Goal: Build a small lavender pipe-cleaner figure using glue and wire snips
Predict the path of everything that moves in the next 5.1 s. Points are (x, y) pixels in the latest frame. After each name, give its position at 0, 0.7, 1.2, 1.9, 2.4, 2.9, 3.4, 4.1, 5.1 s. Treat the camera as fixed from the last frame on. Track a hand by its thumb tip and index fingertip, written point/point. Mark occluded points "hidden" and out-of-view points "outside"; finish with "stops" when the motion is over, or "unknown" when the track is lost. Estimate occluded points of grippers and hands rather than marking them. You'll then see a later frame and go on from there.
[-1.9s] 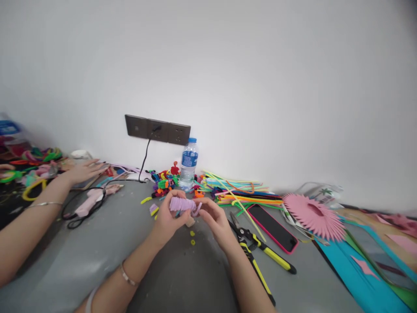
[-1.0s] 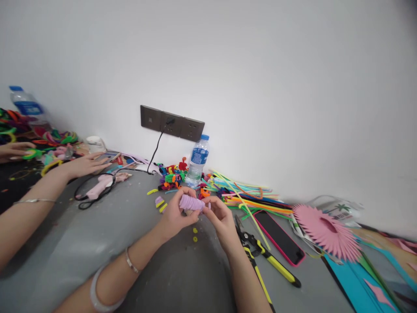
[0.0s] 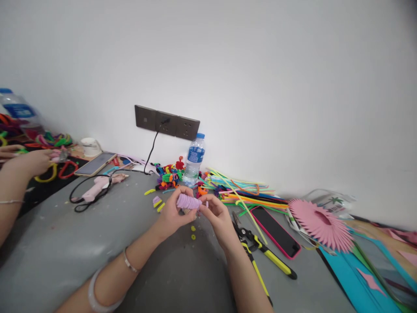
left hand: (195, 210)/(191, 198) (195, 207)/(188, 196) (192, 203)/(186, 194) (193, 202)/(186, 193) (190, 199)/(184, 190) (194, 202)/(186, 194) (196, 203)/(188, 196) (199, 209)/(197, 206) (192, 200)/(192, 201)

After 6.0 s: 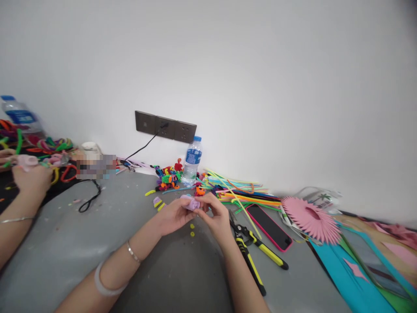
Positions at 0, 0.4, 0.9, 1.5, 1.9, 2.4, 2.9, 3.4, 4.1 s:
left hand: (193, 201)/(195, 200) (194, 201)/(195, 202) (193, 199)/(192, 197) (195, 202)/(188, 197) (194, 204)/(187, 197) (189, 195)/(189, 199) (195, 200)/(192, 199) (195, 199)/(192, 202) (194, 199)/(193, 202)
right hand: (194, 208)/(194, 200) (194, 209)/(194, 204) (196, 207)/(196, 203) (198, 205)/(199, 201) (197, 204)/(198, 201) (199, 203)/(200, 199) (200, 202)/(201, 197) (196, 204)/(198, 200) (193, 208)/(194, 202)

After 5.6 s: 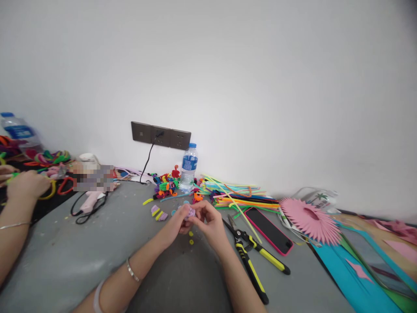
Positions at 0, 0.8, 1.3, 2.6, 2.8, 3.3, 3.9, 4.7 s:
lavender pipe-cleaner coil: (190, 213) (188, 212) (187, 211) (186, 206) stops
left hand: (189, 203)/(193, 220) (188, 201)/(191, 217) (188, 200)/(186, 214) unknown
right hand: (188, 217)/(191, 211) (190, 214)/(189, 210) (196, 212)/(196, 219) (192, 211)/(193, 213) (193, 208)/(194, 208) (196, 206)/(198, 206) stops

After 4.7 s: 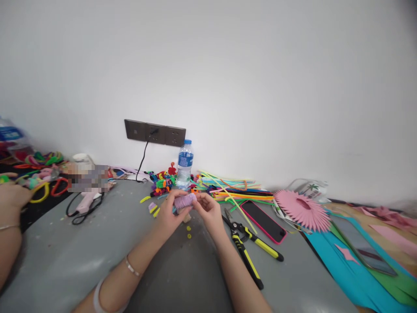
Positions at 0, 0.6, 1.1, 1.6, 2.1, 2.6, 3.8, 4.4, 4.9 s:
left hand: (187, 205)/(185, 196) (182, 197)/(178, 200) (181, 196)/(177, 196) (175, 191)/(173, 199) (166, 187)/(164, 208) (179, 195)/(176, 197) (181, 196)/(181, 193) (169, 189)/(173, 198) (188, 200)/(190, 202)

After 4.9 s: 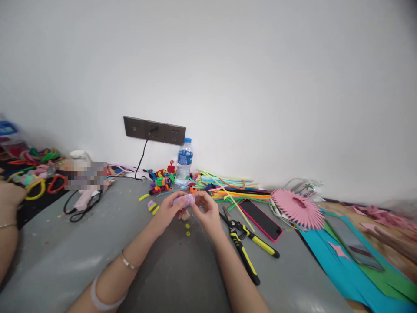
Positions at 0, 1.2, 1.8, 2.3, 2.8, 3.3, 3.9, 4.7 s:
lavender pipe-cleaner coil: (184, 201) (184, 202) (184, 202) (183, 203) (182, 203) (186, 207) stops
left hand: (188, 198)/(190, 200) (186, 200)/(187, 200) (185, 199)/(187, 204) (187, 199)/(186, 207) (187, 199)/(186, 209) (192, 205)/(189, 210) (194, 209)/(192, 214) (192, 206)/(191, 212)
right hand: (191, 203)/(192, 200) (189, 204)/(190, 201) (189, 204)/(190, 199) (187, 206)/(190, 201) (191, 202)/(189, 201) (195, 198)/(194, 202) (197, 198)/(196, 203) (195, 201)/(197, 207)

